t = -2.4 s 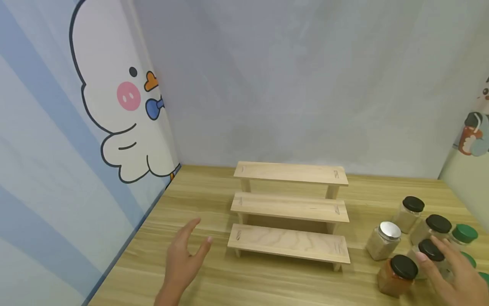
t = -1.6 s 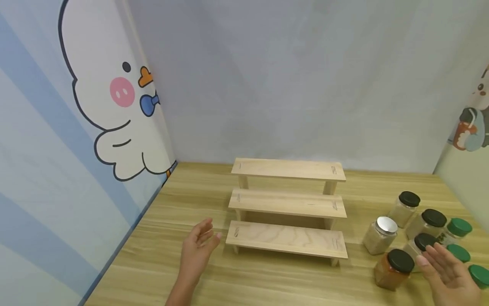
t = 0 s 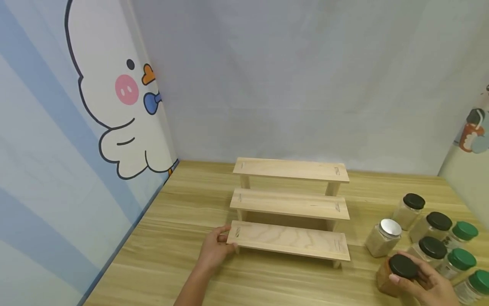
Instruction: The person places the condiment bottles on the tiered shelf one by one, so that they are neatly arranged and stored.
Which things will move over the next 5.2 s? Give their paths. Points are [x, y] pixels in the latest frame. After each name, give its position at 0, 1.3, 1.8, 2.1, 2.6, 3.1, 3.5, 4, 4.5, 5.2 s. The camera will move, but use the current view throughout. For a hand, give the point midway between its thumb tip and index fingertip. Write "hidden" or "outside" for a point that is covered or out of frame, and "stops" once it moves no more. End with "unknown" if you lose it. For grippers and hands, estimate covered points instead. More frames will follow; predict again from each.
black-lidded jar of red spice: [396, 275] [373, 239] [360, 220] [349, 207] [329, 188] [307, 170] [291, 158] [274, 153] [265, 150] [258, 150]
right hand: [382, 253] [363, 223] [353, 207] [342, 195] [325, 175] [302, 159] [288, 147] [269, 142] [260, 139] [254, 143]

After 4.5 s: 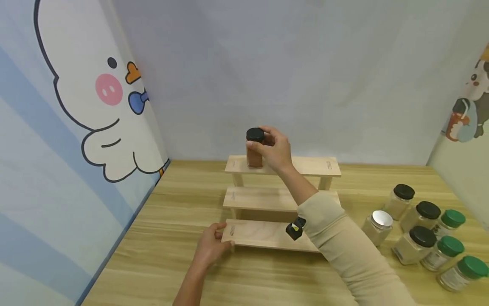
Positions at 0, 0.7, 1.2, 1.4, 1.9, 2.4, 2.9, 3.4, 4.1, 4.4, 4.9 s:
right hand: [249, 136] [243, 140] [249, 141] [261, 142] [285, 152] [306, 169] [328, 186] [355, 193] [378, 206] [378, 209] [373, 213]

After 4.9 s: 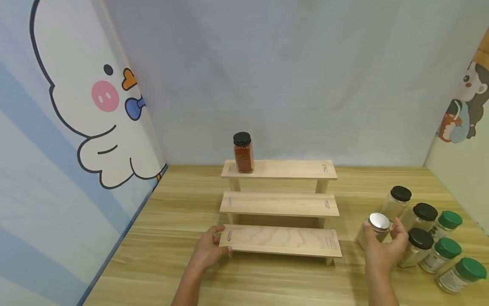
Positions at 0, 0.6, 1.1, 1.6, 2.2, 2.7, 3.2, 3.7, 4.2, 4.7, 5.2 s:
silver-lidded glass spice jar: [374, 231] [372, 232] [376, 230] [373, 218] [362, 206] [345, 196] [329, 184] [313, 173] [301, 164] [293, 156] [282, 153]
right hand: [369, 215] [365, 218] [368, 216] [367, 206] [358, 193] [342, 183] [327, 170] [310, 160] [300, 151] [290, 142] [278, 138]

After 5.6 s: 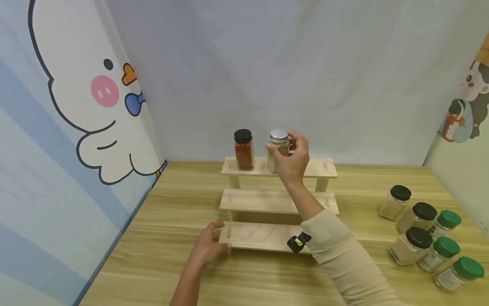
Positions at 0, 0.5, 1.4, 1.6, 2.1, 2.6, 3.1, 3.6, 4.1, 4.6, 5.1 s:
right hand: [273, 138] [271, 137] [295, 150] [305, 158] [328, 173] [344, 184] [366, 194] [381, 208] [409, 227] [408, 235] [399, 235]

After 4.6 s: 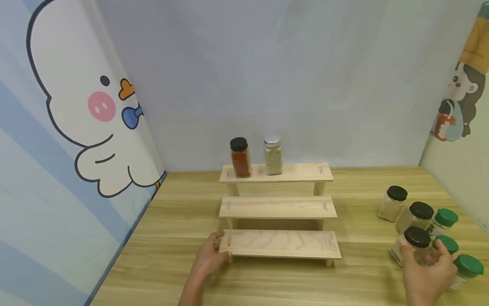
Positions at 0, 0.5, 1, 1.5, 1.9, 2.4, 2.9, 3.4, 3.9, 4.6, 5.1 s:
black-lidded jar of white powder: [410, 245] [405, 244] [401, 238] [385, 219] [367, 201] [353, 183] [339, 165] [319, 155] [309, 153] stops
right hand: [408, 235] [398, 235] [394, 229] [379, 210] [365, 194] [352, 176] [338, 157] [319, 144] [307, 144] [305, 145] [319, 160]

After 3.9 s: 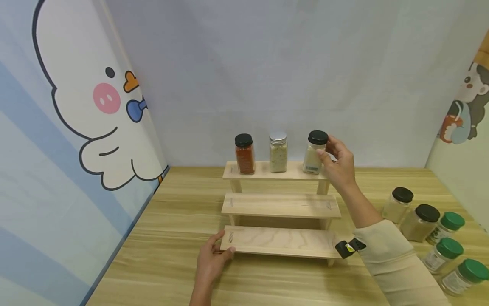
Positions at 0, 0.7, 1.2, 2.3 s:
right hand: [313, 143] [310, 143] [324, 159] [364, 203]

